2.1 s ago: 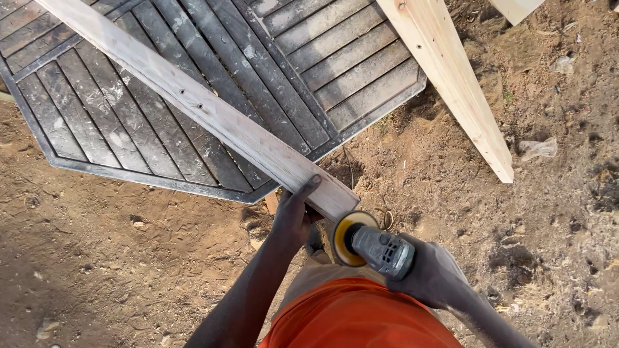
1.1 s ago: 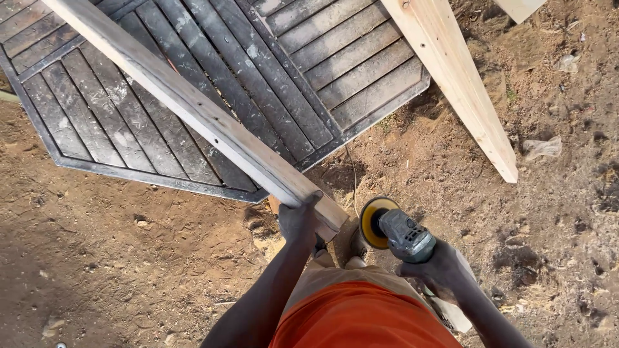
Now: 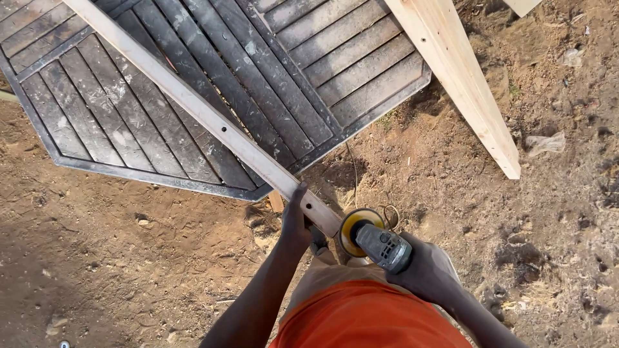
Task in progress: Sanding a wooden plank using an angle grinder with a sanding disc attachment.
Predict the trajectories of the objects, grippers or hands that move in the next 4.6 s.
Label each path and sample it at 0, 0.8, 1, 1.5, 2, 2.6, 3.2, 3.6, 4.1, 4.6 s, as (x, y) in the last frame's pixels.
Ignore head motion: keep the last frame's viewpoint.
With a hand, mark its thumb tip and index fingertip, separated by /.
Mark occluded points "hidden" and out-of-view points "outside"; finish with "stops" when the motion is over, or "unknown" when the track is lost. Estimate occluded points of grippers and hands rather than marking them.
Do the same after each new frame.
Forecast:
green angle grinder with sanding disc: (387, 250) (387, 250) (407, 230) (406, 234) (403, 233) (387, 242) (393, 241) (360, 221) (409, 263) (361, 224)
long pale wooden plank with drilled holes: (182, 95) (172, 82) (173, 85) (176, 83) (170, 84) (180, 109) (185, 116) (193, 118) stops
left hand: (307, 184)/(311, 193) (309, 175)/(310, 191) (305, 178)/(311, 190) (309, 175)/(312, 188) (306, 176)/(312, 183) (302, 212)/(304, 205) (271, 199)/(281, 203) (273, 199)/(280, 207) (271, 198)/(282, 207) (274, 197)/(285, 205)
right hand: (389, 275)/(393, 247) (387, 271)/(397, 245) (402, 256)/(418, 232) (402, 259)/(416, 229) (394, 259)/(402, 230) (377, 269)/(386, 240) (383, 265)/(379, 251) (341, 229)/(346, 225) (402, 279)/(404, 270) (343, 226)/(347, 222)

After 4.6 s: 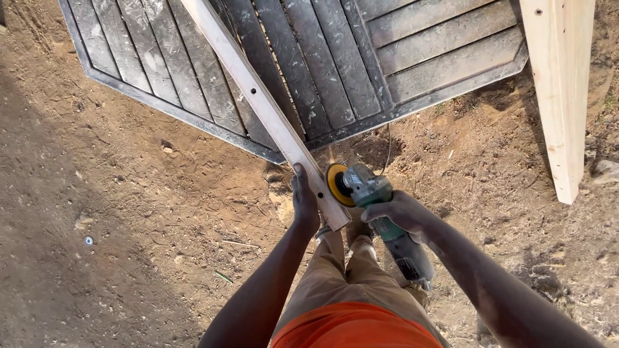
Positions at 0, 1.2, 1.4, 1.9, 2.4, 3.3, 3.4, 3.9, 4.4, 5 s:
green angle grinder with sanding disc: (385, 218) (393, 227) (404, 243) (425, 275) (430, 241) (418, 237) (419, 235) (411, 235) (411, 227) (439, 193)
long pale wooden plank with drilled holes: (230, 56) (234, 55) (234, 56) (236, 52) (241, 47) (225, 78) (221, 80) (204, 72) (163, 29) (163, 29)
left hand: (298, 164)/(307, 174) (298, 158)/(297, 172) (299, 165)/(307, 173) (342, 183)/(307, 174) (368, 229)/(327, 211) (330, 210)/(325, 193) (324, 209)/(320, 192) (313, 209)/(312, 198) (372, 246)/(369, 267) (422, 271)/(407, 220)
right hand: (365, 216)/(370, 211) (373, 225)/(378, 219) (381, 250)/(387, 241) (409, 282)/(409, 276) (411, 242)/(412, 237) (403, 254)/(405, 249) (406, 253)/(410, 250) (403, 260)/(411, 258) (395, 232)/(395, 222) (429, 167)/(427, 164)

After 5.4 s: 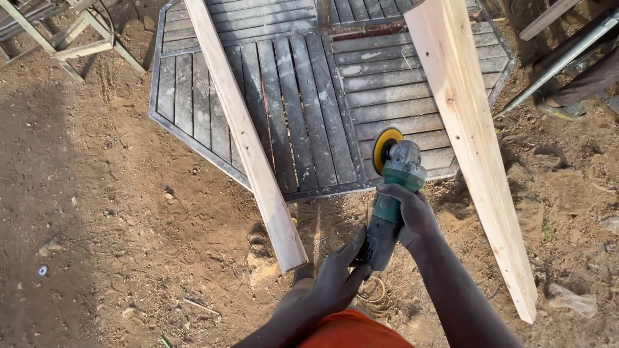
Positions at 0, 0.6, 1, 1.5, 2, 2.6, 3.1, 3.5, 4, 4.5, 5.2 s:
green angle grinder with sanding disc: (391, 201) (393, 189) (376, 204) (358, 208) (354, 211) (346, 215) (350, 220) (353, 222) (353, 223) (353, 225) (355, 231)
left hand: (368, 266)/(363, 224) (375, 250)/(371, 210) (376, 235)/(384, 232) (370, 244)/(374, 247) (368, 254)/(366, 248) (362, 258)/(356, 245) (366, 263)/(360, 251) (368, 265)/(361, 249) (369, 266)/(362, 251) (369, 267)/(361, 250) (370, 275)/(362, 258)
right hand: (379, 191)/(381, 186) (380, 177)/(383, 174) (366, 186)/(362, 192) (348, 195)/(354, 197) (355, 180)/(378, 166) (330, 164)/(336, 164) (335, 164)/(341, 166) (338, 167)/(343, 169) (336, 170)/(342, 169) (335, 172)/(341, 171) (338, 176)/(342, 176)

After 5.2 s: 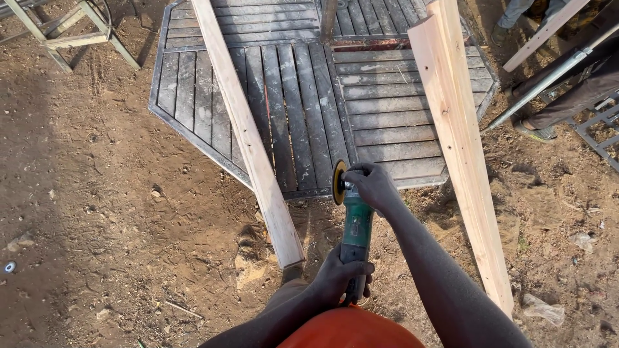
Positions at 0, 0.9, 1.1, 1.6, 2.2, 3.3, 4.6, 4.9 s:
green angle grinder with sanding disc: (357, 226) (355, 236) (356, 237) (353, 240) (351, 241) (352, 235) (367, 236) (368, 241)
left hand: (372, 268)/(363, 253) (374, 276)/(364, 257) (374, 277)/(365, 259) (372, 280)/(362, 263) (370, 281)/(360, 264) (371, 277)/(360, 259) (382, 284)/(357, 259) (381, 288)/(362, 259)
right hand: (343, 174)/(345, 175) (341, 187)/(346, 176) (341, 188)/(346, 176) (338, 192)/(344, 180) (335, 192)/(344, 181) (341, 186)/(344, 177) (378, 187)/(357, 192) (384, 194)/(359, 200)

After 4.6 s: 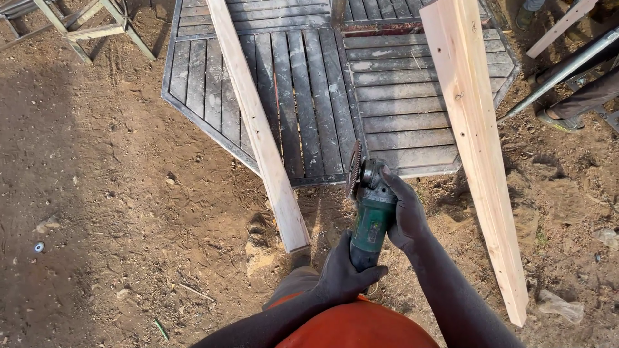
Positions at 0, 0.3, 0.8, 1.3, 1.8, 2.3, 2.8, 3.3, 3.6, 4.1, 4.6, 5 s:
green angle grinder with sanding disc: (371, 220) (373, 224) (371, 220) (369, 220) (369, 219) (370, 229) (369, 216) (390, 221) (399, 228) (396, 238) stops
left hand: (385, 268)/(362, 244) (384, 272)/(366, 244) (383, 271)/(368, 239) (381, 270)/(369, 238) (381, 273)/(372, 244) (383, 282)/(375, 258) (371, 252)/(354, 226) (385, 260)/(361, 220) (391, 263)/(368, 225) (388, 191)/(395, 190) (393, 197)/(393, 197) (390, 196)/(391, 193)
right hand: (383, 170)/(362, 176) (388, 177)/(364, 183) (394, 169)/(357, 173) (393, 170)/(356, 180) (392, 186)/(363, 174) (403, 199)/(369, 187) (415, 198)/(377, 181) (433, 197)/(388, 187) (436, 201)/(393, 191) (430, 214)/(391, 200) stops

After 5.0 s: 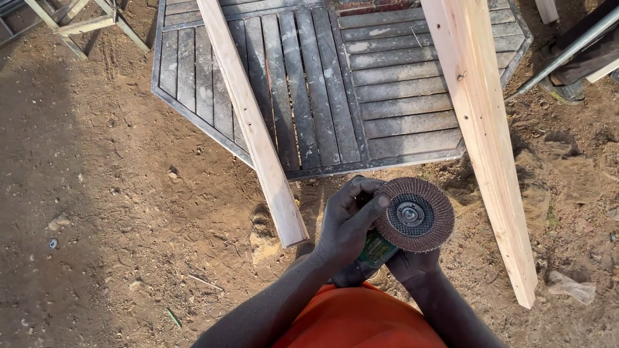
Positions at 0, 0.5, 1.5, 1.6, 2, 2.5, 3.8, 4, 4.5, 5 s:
green angle grinder with sanding disc: (384, 242) (383, 242) (376, 216) (371, 210) (334, 150) (319, 125) stops
left hand: (384, 192)/(385, 188) (381, 193)/(384, 185) (375, 255)/(360, 227) (375, 243)/(356, 224) (350, 178)/(335, 175) (329, 147)/(308, 138) (296, 231)/(286, 214) (261, 240)/(253, 227) (165, 254)/(164, 238) (160, 217)/(160, 210)
right hand: (427, 209)/(393, 194) (426, 211)/(394, 195) (425, 187)/(377, 187) (410, 182)/(376, 179) (391, 191)/(363, 202) (398, 205)/(370, 215) (312, 225)/(300, 242) (261, 233)/(254, 249) (144, 231)/(145, 244) (160, 175)/(161, 190)

